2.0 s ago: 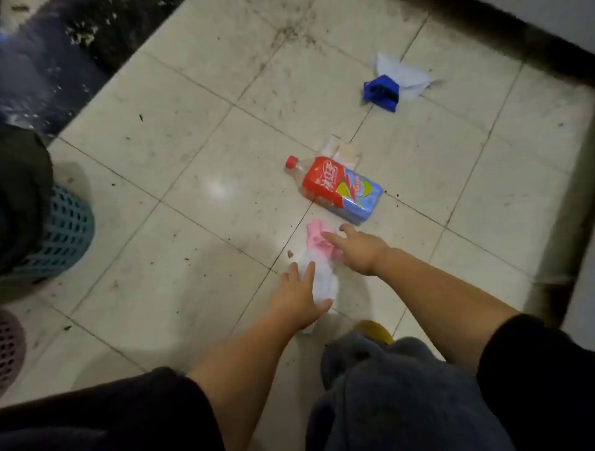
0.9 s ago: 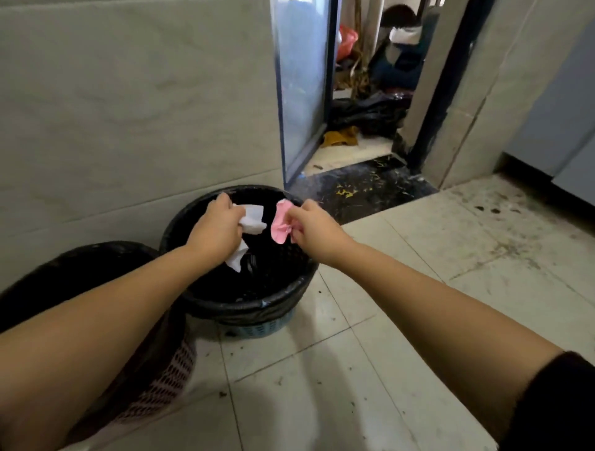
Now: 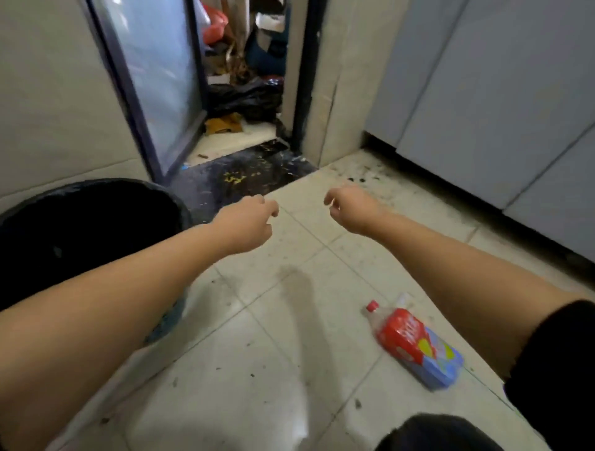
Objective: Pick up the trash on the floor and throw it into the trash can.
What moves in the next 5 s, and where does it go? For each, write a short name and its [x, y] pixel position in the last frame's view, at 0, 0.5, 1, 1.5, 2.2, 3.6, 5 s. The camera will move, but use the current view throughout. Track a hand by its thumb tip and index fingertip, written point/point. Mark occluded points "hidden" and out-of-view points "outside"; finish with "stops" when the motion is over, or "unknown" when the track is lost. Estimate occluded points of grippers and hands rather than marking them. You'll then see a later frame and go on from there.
red and blue iced tea bottle: [416, 344] [423, 347] [397, 352] [280, 261] outside outside outside
white and beige wrapper: [402, 302] [402, 302] [399, 320] [334, 224] [120, 295] stops
white tissue: [465, 259] [465, 259] [465, 259] [465, 259] [465, 259] [465, 259] [432, 259]
left hand: [269, 222]/[275, 211] [419, 359]/[432, 324] [398, 367]/[409, 328] [305, 278]/[269, 231] outside [145, 138]/[140, 152] [432, 265]/[437, 261]
right hand: [333, 206]/[326, 202] [432, 310]/[427, 297] [412, 322]/[410, 323] [350, 233]/[345, 232] [67, 273]/[68, 269] [212, 147]/[218, 146] [450, 263]/[445, 260]

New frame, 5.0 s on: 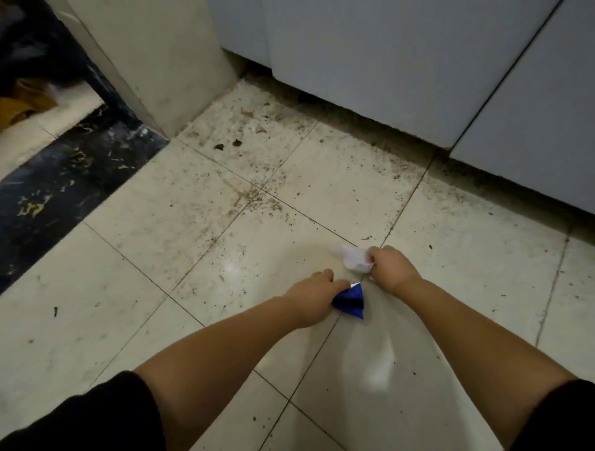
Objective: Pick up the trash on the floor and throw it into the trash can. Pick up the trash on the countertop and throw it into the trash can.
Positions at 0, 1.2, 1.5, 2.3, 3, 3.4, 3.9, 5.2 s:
blue wrapper: [350, 300] outside outside stops
white tissue: [356, 259] outside outside stops
left hand: [332, 299]/[346, 282] outside outside outside/[2, 424] unknown
right hand: [374, 271]/[371, 262] outside outside [51, 382]/[76, 357] outside unknown

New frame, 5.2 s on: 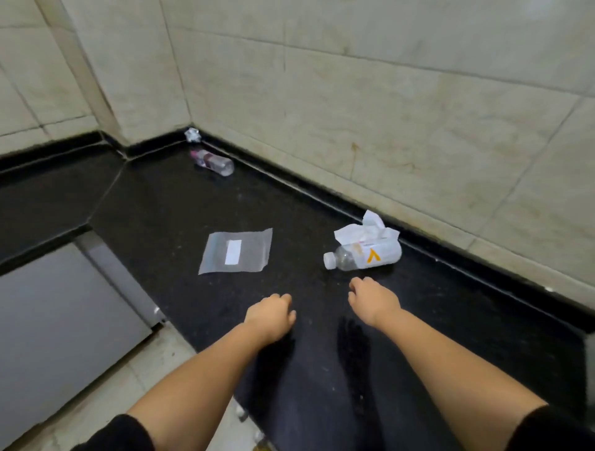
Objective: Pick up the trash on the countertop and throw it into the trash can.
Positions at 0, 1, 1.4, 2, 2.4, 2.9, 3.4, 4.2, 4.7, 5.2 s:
clear plastic bag: [236, 252] [219, 290] [107, 450] hidden hidden hidden outside stops
clear bottle with white cap: [364, 255] [339, 265] [232, 351] hidden hidden hidden outside hidden outside outside
left hand: [294, 309]/[286, 304] [228, 292]/[236, 279] outside unknown
right hand: [350, 290]/[352, 286] [331, 277]/[322, 250] [234, 374]/[208, 347] unknown

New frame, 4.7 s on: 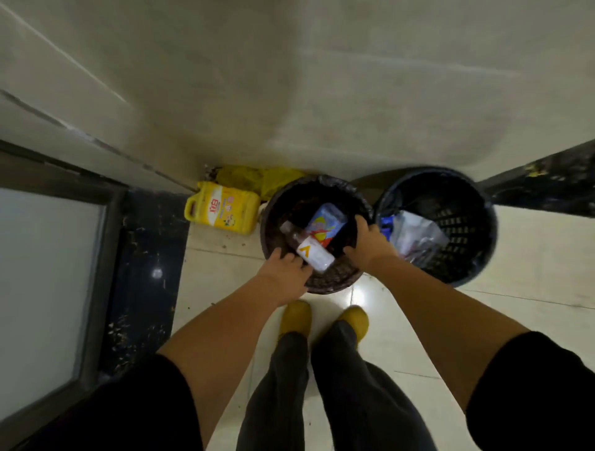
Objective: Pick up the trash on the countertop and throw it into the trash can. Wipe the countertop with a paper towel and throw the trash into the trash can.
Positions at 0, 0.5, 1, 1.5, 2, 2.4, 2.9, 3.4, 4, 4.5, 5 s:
left hand: [304, 283]/[306, 261] outside/[581, 264] unknown
right hand: [343, 247]/[358, 214] outside unknown

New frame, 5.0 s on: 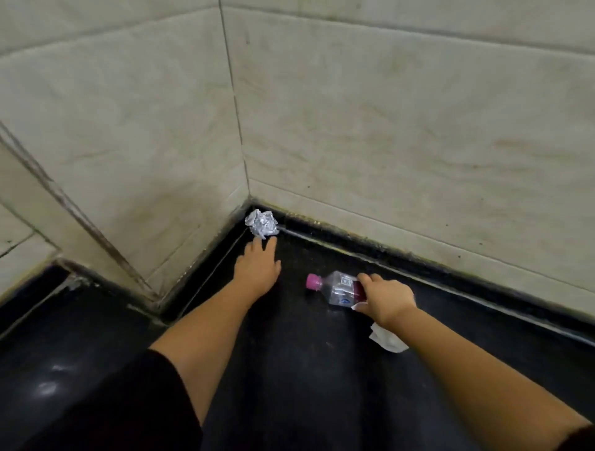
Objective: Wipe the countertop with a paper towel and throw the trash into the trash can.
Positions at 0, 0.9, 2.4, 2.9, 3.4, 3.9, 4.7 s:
white paper towel: [386, 337] [391, 396] hidden hidden hidden hidden hidden
clear bottle with pink cap: [349, 291] [361, 357] hidden hidden hidden hidden hidden
left hand: [279, 261]/[270, 236] [279, 387]/[277, 362] unknown
right hand: [354, 305]/[360, 275] [366, 374]/[365, 337] unknown

